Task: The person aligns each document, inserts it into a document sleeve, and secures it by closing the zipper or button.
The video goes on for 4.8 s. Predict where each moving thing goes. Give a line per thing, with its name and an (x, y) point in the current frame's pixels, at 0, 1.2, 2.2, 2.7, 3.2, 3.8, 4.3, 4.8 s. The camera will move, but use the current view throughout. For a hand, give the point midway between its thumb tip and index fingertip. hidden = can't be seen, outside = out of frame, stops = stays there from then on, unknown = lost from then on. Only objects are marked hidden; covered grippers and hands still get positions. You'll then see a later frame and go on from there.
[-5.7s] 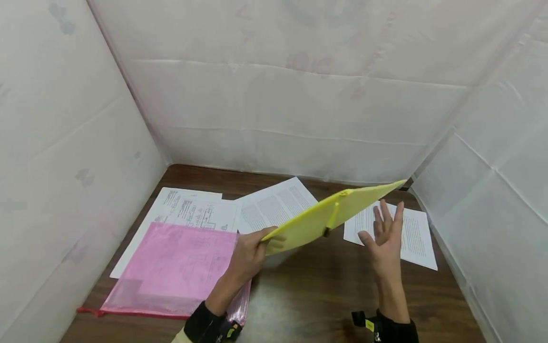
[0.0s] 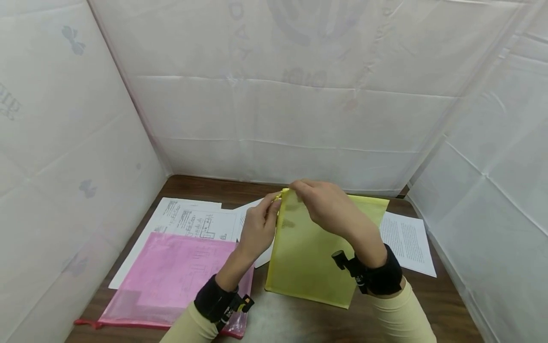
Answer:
yellow mesh zipper document sleeve: (321, 249) (324, 245) (324, 244) (327, 240) (330, 237) (334, 234) (336, 232) (348, 225)
left hand: (277, 198) (279, 205) (280, 209) (280, 216) (277, 222) (275, 227) (271, 232) (266, 238)
right hand: (291, 194) (292, 190) (294, 191) (307, 186) (315, 183) (320, 180) (325, 179) (348, 170)

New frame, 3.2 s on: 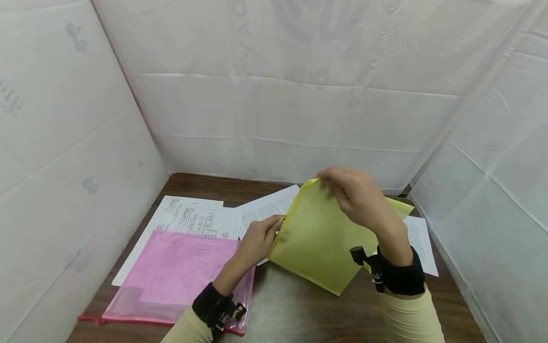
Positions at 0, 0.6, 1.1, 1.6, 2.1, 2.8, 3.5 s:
yellow mesh zipper document sleeve: (331, 235) (336, 232) (338, 231) (350, 224) (355, 224) (344, 216) (313, 211)
left hand: (279, 221) (277, 225) (272, 230) (267, 237) (268, 233) (263, 221) (261, 218)
right hand: (317, 182) (322, 179) (327, 177) (351, 169) (364, 172) (386, 169) (378, 180)

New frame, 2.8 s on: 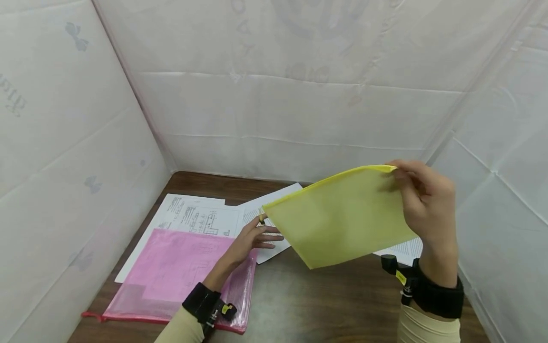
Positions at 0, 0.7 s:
yellow mesh zipper document sleeve: (344, 215) (314, 210)
right hand: (387, 168) (380, 178)

